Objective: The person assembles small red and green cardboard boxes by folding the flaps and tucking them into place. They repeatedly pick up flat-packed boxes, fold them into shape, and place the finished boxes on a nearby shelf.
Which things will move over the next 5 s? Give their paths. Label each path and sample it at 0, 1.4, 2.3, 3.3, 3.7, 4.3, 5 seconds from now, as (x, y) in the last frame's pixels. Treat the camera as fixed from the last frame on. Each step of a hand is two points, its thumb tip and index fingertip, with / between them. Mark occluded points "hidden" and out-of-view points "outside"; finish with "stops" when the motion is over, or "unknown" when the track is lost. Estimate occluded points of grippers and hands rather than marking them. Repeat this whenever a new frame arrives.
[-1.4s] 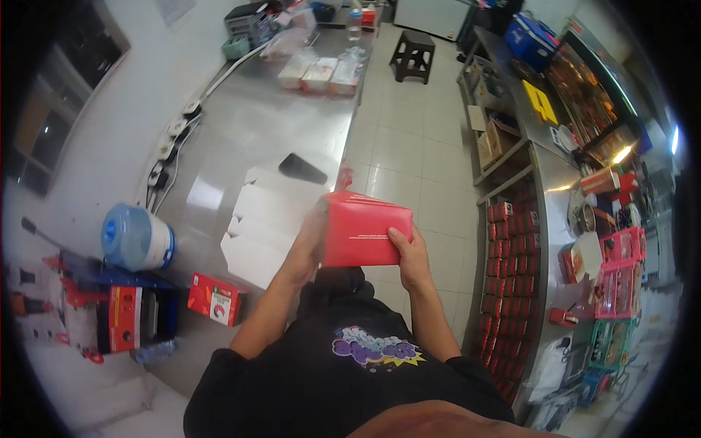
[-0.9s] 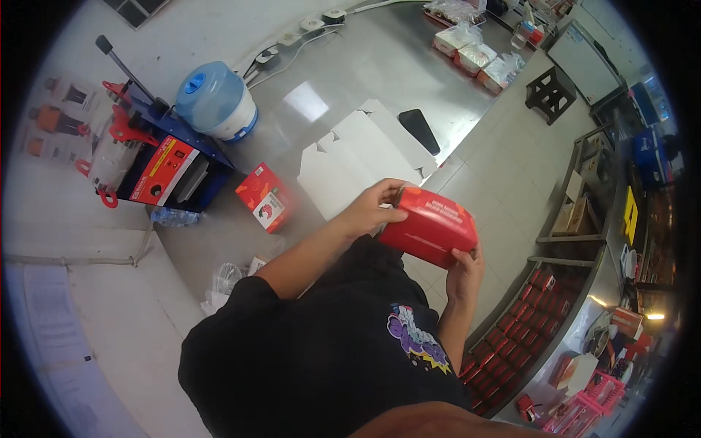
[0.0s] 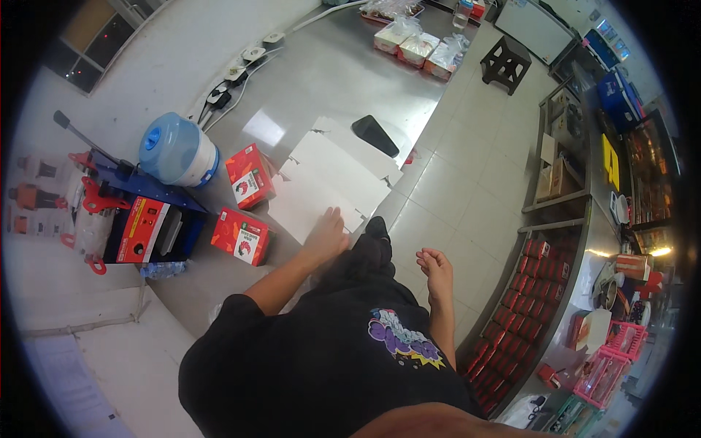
red and green cardboard box: (326, 184) (393, 263) (439, 229) (445, 240) (440, 260) (446, 244) (469, 252)
left hand: (347, 238)/(342, 220) (377, 292)/(382, 289) (429, 225)/(441, 235) (436, 262)/(445, 256) (439, 270)/(446, 271) (449, 239)/(454, 241) (439, 264)/(473, 241)
right hand: (425, 253)/(422, 251) (448, 206)/(445, 215) (478, 253)/(479, 238) (427, 296)/(458, 280) (442, 280)/(457, 271) (444, 270)/(453, 267) (495, 270)/(506, 272)

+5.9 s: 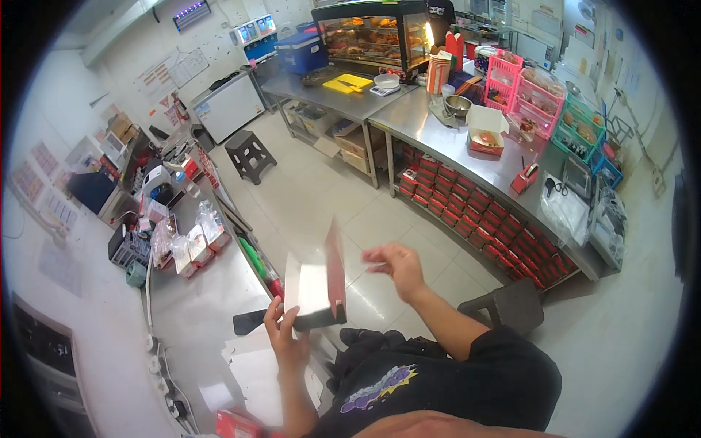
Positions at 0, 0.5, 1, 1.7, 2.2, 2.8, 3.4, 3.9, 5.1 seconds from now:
red and green cardboard box: (314, 287) (344, 311) (311, 283) (304, 301) (302, 305) (309, 298) (308, 308) (299, 302) (309, 308)
left hand: (311, 325)/(297, 308) (276, 328)/(264, 314) (282, 312)/(293, 297) (300, 303)/(297, 287) (301, 303)/(293, 285) (299, 299)/(299, 284) (284, 300)/(291, 285) (299, 300)/(300, 286) (323, 305)/(318, 296)
right hand: (379, 252)/(368, 250) (364, 278)/(368, 278) (334, 330)/(310, 316) (328, 304)/(319, 285) (328, 308)/(318, 295) (325, 306)/(323, 296) (328, 290)/(324, 270) (324, 288)/(320, 274) (330, 314)/(318, 288)

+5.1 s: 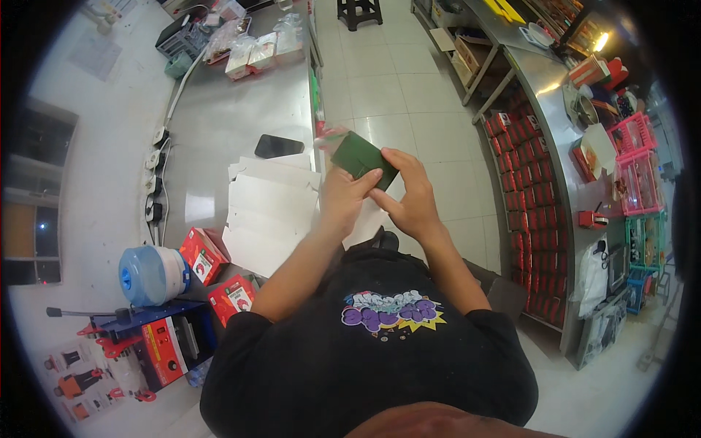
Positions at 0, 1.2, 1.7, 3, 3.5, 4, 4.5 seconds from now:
red and green cardboard box: (361, 166) (349, 178) (361, 158) (371, 221) (375, 195) (363, 180) (359, 176)
left hand: (378, 173)/(378, 160) (347, 186)/(328, 169) (354, 177)/(332, 156) (346, 199)/(345, 181) (352, 210)/(351, 181) (334, 187)/(342, 180) (335, 186)/(321, 170)
right hand: (379, 188)/(387, 153) (360, 203)/(365, 190) (361, 189)/(355, 165) (390, 198)/(388, 195) (420, 172)/(423, 160) (407, 170)/(411, 159) (403, 172)/(405, 151)

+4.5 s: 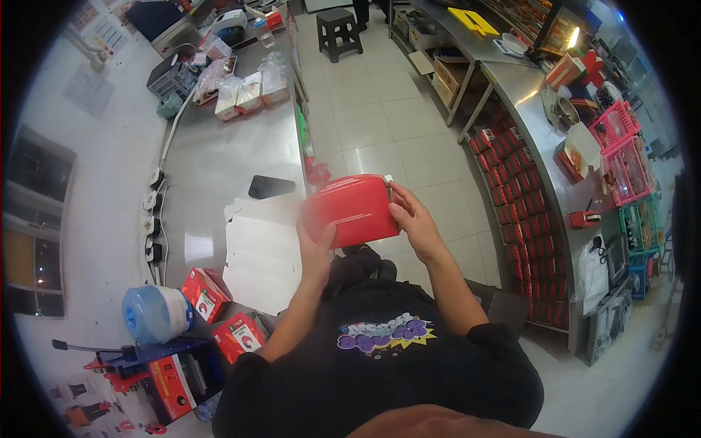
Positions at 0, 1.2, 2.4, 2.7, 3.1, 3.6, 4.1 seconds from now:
red and green cardboard box: (350, 211) (357, 223) (200, 251) stops
red and green cardboard box: (264, 260) (264, 260) (264, 260) (274, 253) (283, 241) (318, 229) (334, 182)
left hand: (329, 223)/(314, 208) (310, 221)/(308, 205) (250, 246)/(222, 238) (256, 236)/(232, 227) (250, 226)/(246, 221) (307, 214)/(307, 206) (306, 204)/(317, 187)
right hand: (391, 204)/(392, 184) (382, 220)/(382, 198) (394, 241)/(395, 239) (398, 252)/(400, 250) (400, 243)/(401, 234) (360, 225)/(346, 189) (360, 230)/(344, 211)

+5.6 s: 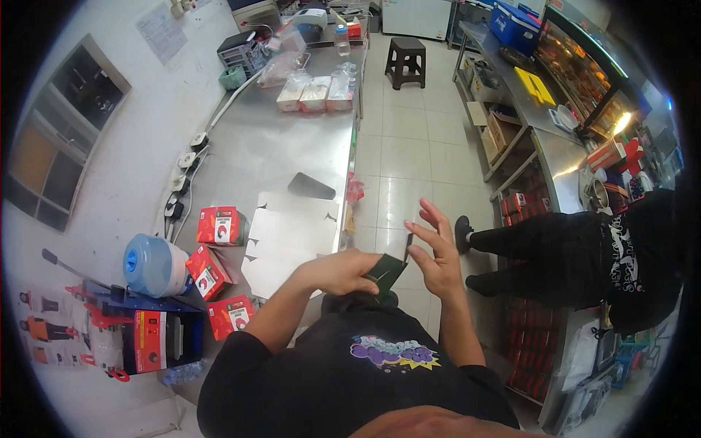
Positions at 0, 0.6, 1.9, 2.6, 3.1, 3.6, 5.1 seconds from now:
red and green cardboard box: (386, 272) (390, 228) (377, 235) (365, 249) (354, 246) (363, 230) (380, 206)
left hand: (374, 288)/(386, 269) (372, 260)/(387, 239) (318, 226)/(313, 204) (349, 214)/(348, 191) (351, 212)/(363, 203) (375, 245)/(378, 230) (362, 234)/(344, 208)
right hand: (406, 247)/(406, 224) (407, 237)/(417, 219) (416, 225)/(425, 232) (397, 240)/(404, 200) (380, 249)/(379, 231) (386, 244)/(390, 223) (369, 249)/(363, 223)

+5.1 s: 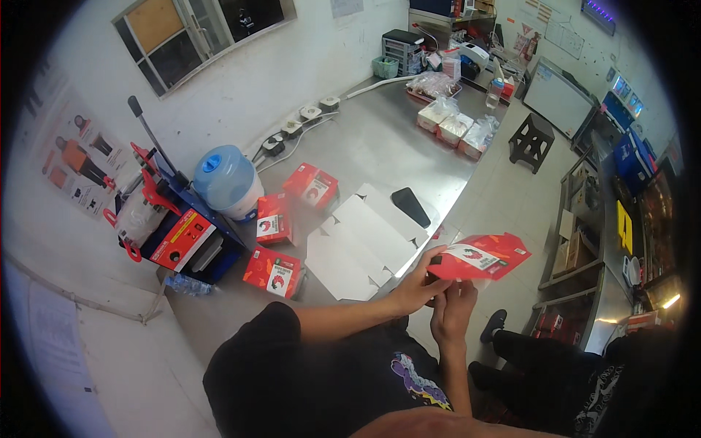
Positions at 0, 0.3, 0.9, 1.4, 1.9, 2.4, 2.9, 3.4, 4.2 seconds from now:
red and green cardboard box: (473, 263) (458, 291) (426, 307) (453, 300) (451, 291) (437, 283) (448, 285) (448, 290) (479, 323)
left hand: (448, 277)/(445, 246) (424, 286)/(432, 268) (415, 269)/(420, 262) (422, 277)/(435, 257) (436, 287)/(437, 269) (422, 272)/(412, 251) (420, 270)/(420, 249) (417, 264)/(424, 250) (480, 294)/(477, 293)
right hand: (443, 292)/(454, 268) (506, 296)/(525, 284) (461, 307)/(457, 297) (478, 300)/(477, 294) (506, 308)/(498, 293) (473, 294)/(479, 279) (472, 296)/(468, 288) (462, 301)/(463, 291) (483, 344)/(498, 330)

